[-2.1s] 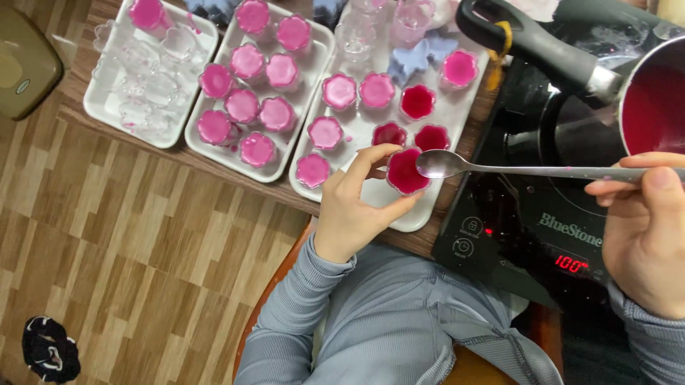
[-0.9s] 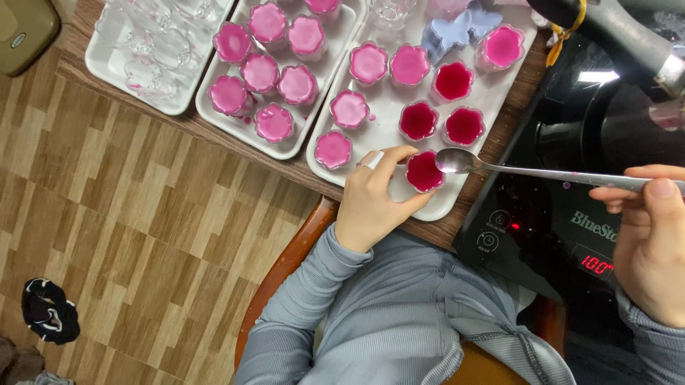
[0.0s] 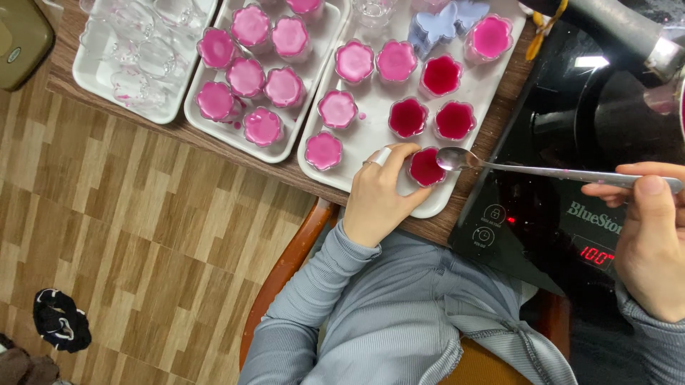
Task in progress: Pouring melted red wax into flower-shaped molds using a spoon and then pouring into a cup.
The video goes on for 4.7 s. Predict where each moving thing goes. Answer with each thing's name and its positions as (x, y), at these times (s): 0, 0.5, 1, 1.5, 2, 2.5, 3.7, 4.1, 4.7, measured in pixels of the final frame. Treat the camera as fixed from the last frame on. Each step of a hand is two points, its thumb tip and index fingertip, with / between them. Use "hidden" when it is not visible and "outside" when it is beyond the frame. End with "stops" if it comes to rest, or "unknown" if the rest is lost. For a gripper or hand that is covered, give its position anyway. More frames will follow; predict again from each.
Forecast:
long metal spoon: (557, 173) (554, 174) (555, 175) (552, 181) outside outside outside outside outside
left hand: (432, 183)/(417, 149) (433, 184)/(417, 148) (428, 186)/(417, 143) (427, 196)/(408, 140) (669, 258)/outside outside (661, 174)/outside (675, 169)/outside outside
right hand: (656, 182)/(627, 183) (649, 184)/(624, 184) (650, 191)/(627, 192) (648, 197)/(623, 198) outside outside outside outside outside

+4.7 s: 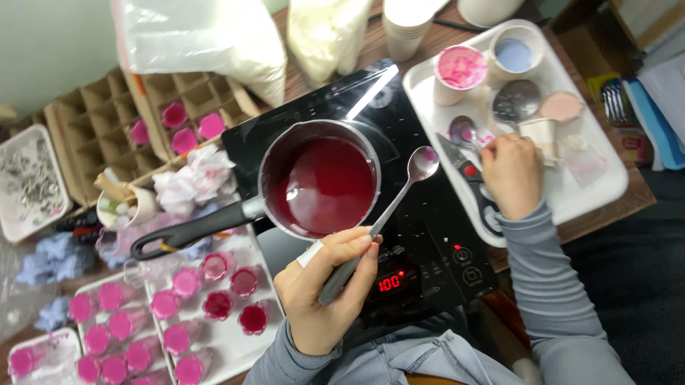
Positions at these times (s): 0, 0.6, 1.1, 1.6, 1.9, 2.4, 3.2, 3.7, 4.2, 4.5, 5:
long metal spoon: (380, 222) (425, 203) (430, 195) (424, 198) (379, 206) (278, 257) (284, 261) stops
metal spoon with pink wax residue: (476, 150) (476, 150) (466, 146) (477, 140) (482, 137) (380, 184) (369, 190) (372, 194) (363, 200) (365, 197) (371, 183)
left hand: (373, 249)/(364, 240) (415, 223)/(410, 213) (421, 214)/(415, 207) (416, 220)/(410, 210) (369, 234)/(362, 226) (274, 281)/(266, 277) (280, 286)/(273, 282) (283, 284)/(274, 283) (285, 284)/(278, 281) (283, 284)/(275, 283) (285, 281)/(277, 277)
right hand: (484, 149)/(489, 150) (474, 150)/(483, 148) (465, 151)/(474, 153) (472, 142)/(480, 142) (476, 137)/(480, 129) (392, 186)/(384, 174) (384, 192)/(377, 187) (387, 191)/(383, 184) (378, 194)/(370, 190) (381, 191)/(374, 185) (385, 181)/(379, 175)

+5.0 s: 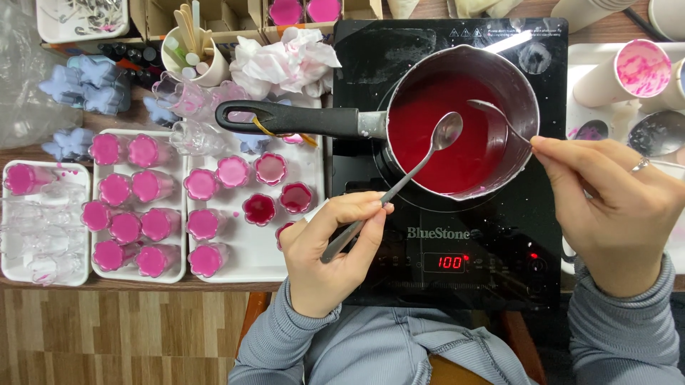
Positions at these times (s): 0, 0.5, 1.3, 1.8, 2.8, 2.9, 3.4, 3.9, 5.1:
long metal spoon: (394, 189) (390, 183) (385, 180) (408, 186) (407, 182) (408, 182) (408, 180) (410, 181) (544, 214)
metal spoon with pink wax residue: (530, 142) (534, 124) (537, 174) (522, 179) (571, 127) (571, 127) (560, 135) (562, 140) (622, 178)
left hand: (379, 210)/(374, 203) (378, 205)/(372, 198) (372, 202)/(365, 196) (392, 210)/(388, 200) (385, 226)/(396, 206) (383, 227)/(396, 207) (383, 226)/(393, 204) (384, 231)/(392, 214) (538, 263)/(565, 257)
right hand: (544, 146)/(544, 137) (544, 127)/(548, 118) (586, 215)/(558, 197) (558, 210)/(542, 208) (607, 149)/(619, 156) (601, 150)/(615, 152) (588, 150)/(604, 154) (593, 161)/(605, 160) (680, 204)/outside

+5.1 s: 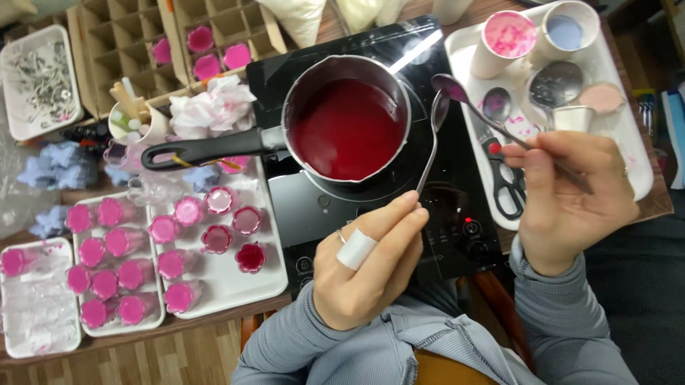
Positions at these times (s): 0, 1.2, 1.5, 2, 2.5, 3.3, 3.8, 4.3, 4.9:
long metal spoon: (424, 179) (511, 141) (514, 133) (485, 152) stops
metal spoon with pink wax residue: (508, 136) (523, 138) (519, 132) (494, 146) stops
saucepan with black handle: (347, 120) (347, 120) (347, 120) (347, 120) (347, 120) (347, 120) (347, 120) (349, 132) (377, 116)
left hand: (415, 219)/(416, 206) (540, 193)/(525, 149) (538, 196)/(521, 151) (542, 220)/(528, 176) (507, 235)/(520, 204) (236, 300)/(210, 290) (153, 222)/(94, 195) (164, 220)/(86, 190) (186, 226)/(128, 196)
right hand: (530, 144)/(540, 134) (531, 145)/(533, 128) (526, 152)/(529, 133) (516, 161)/(513, 146) (503, 173)/(497, 152) (341, 272)/(319, 259) (165, 191)/(141, 168) (196, 174)/(172, 139) (229, 80)/(218, 25)

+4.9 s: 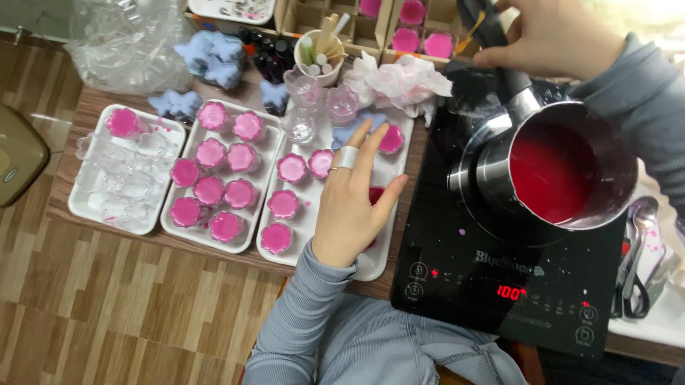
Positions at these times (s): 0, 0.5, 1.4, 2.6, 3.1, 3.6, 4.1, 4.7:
saucepan with black handle: (565, 166) (566, 175) (546, 154) (583, 151) stops
left hand: (404, 179)/(383, 126) (436, 188)/(424, 139) (473, 200)/(471, 156) (568, 270)/(598, 253) (555, 264)/(581, 246) (546, 266)/(566, 252) (527, 265)/(542, 252) (514, 246)/(527, 238)
right hand: (478, 66)/(496, 13) (587, 41)/(585, 51) outside (571, 299)/(619, 228) (602, 253)/(619, 242) (615, 223)/(626, 205) (619, 231)/(639, 209) (653, 145)/(673, 117)

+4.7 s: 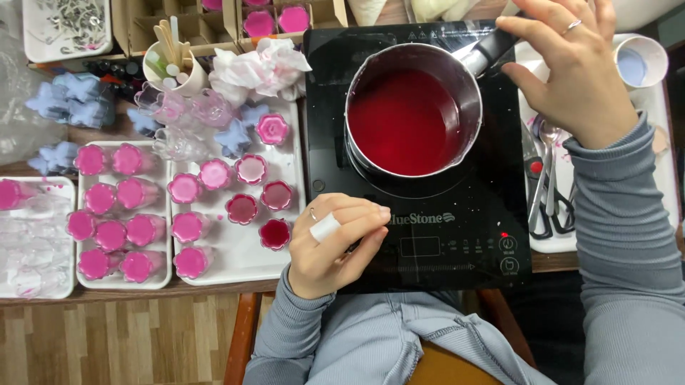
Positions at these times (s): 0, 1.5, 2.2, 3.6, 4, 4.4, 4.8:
saucepan with black handle: (413, 111) (413, 111) (413, 111) (426, 102) (436, 91) (445, 89) (449, 95)
pink-stained paper cup: hidden (558, 54) (558, 143) (364, 211) (356, 203) (339, 193) (326, 185)
left hand: (384, 222)/(381, 214) (417, 236)/(421, 224) (412, 234)/(412, 212) (386, 232)/(348, 179) (375, 225)/(339, 172) (363, 212)/(326, 164) (351, 206)/(310, 160)
right hand: (514, 67)/(514, 34) (525, 89)/(607, 13) (531, 162)/(668, 78) (520, 65)/(522, 34) (543, 106)/(558, 71) (550, 174)/(558, 141) (527, 214)/(485, 200)

